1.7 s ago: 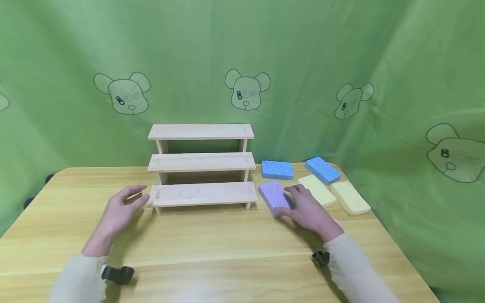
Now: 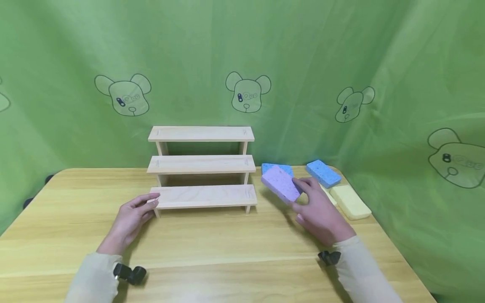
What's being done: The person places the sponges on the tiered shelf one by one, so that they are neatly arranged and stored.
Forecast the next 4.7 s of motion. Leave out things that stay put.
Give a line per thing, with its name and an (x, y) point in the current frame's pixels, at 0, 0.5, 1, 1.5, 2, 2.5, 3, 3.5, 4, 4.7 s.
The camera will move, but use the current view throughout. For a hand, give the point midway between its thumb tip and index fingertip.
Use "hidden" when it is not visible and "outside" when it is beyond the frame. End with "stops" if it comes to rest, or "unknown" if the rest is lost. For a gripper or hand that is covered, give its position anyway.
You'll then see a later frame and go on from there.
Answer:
purple sponge: (281, 184) (280, 176) (271, 171) (251, 164) (234, 156) (222, 146) (210, 139) (201, 130) (192, 128) (191, 130)
right hand: (303, 189) (304, 181) (296, 175) (278, 165) (262, 157) (250, 147) (238, 140) (229, 132) (220, 130) (218, 132)

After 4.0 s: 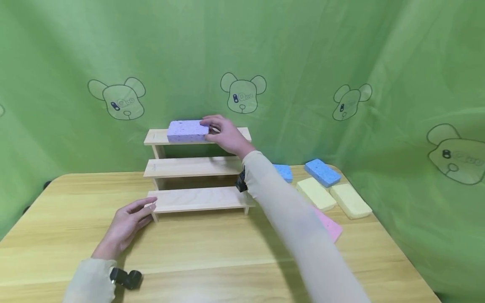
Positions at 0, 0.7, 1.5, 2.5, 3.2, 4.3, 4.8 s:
right hand: (215, 131) (214, 133) (241, 139) (284, 162) (309, 182) (333, 219) (331, 226)

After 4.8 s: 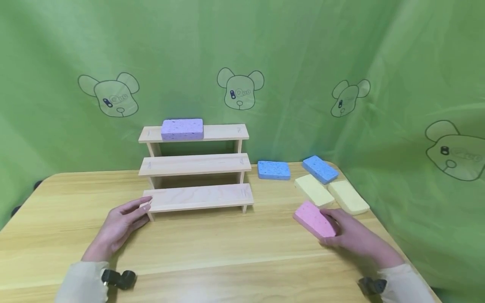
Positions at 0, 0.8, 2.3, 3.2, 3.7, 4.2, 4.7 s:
pink sponge: (315, 221) (309, 213) (276, 173) (256, 154) (245, 147) (239, 139) (234, 134)
right hand: (330, 223) (329, 215) (299, 177) (281, 158) (270, 150) (264, 139) (259, 134)

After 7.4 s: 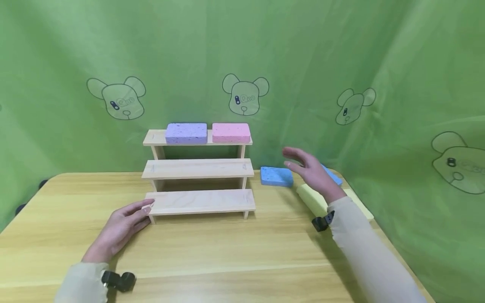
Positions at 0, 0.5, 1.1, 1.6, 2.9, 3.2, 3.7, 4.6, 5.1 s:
pale yellow sponge: (315, 199) (315, 199) (315, 199) (315, 199) (318, 201) (320, 200) (317, 198) (302, 189) (286, 184)
right hand: (295, 155) (315, 171) (332, 188) (335, 200) (337, 205) (339, 203) (337, 200) (325, 193) (311, 186)

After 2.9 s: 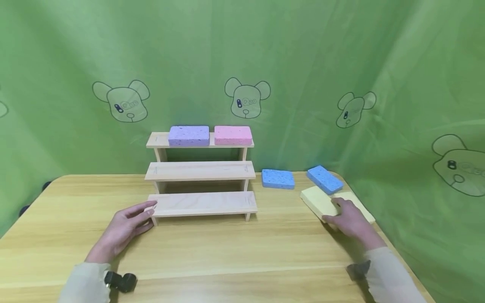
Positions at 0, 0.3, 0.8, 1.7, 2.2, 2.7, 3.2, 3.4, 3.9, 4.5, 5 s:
pale yellow sponge: (320, 203) (321, 202) (318, 200) (303, 191) (288, 186) (272, 182) (256, 180) (250, 179) (234, 174) (211, 172) (196, 168)
right hand: (339, 207) (341, 205) (338, 202) (326, 195) (313, 188) (298, 184) (281, 181) (275, 180) (260, 175) (239, 172) (225, 168)

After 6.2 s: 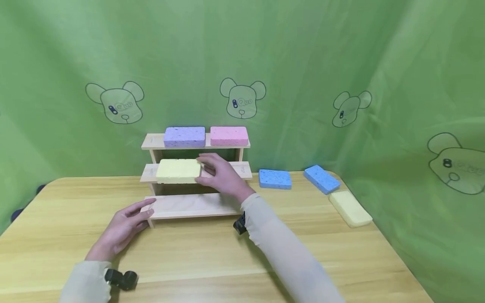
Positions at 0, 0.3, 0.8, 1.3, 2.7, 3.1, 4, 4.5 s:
right hand: (209, 168) (222, 170) (250, 175) (275, 178) (298, 179) (296, 177) (293, 177) (297, 178)

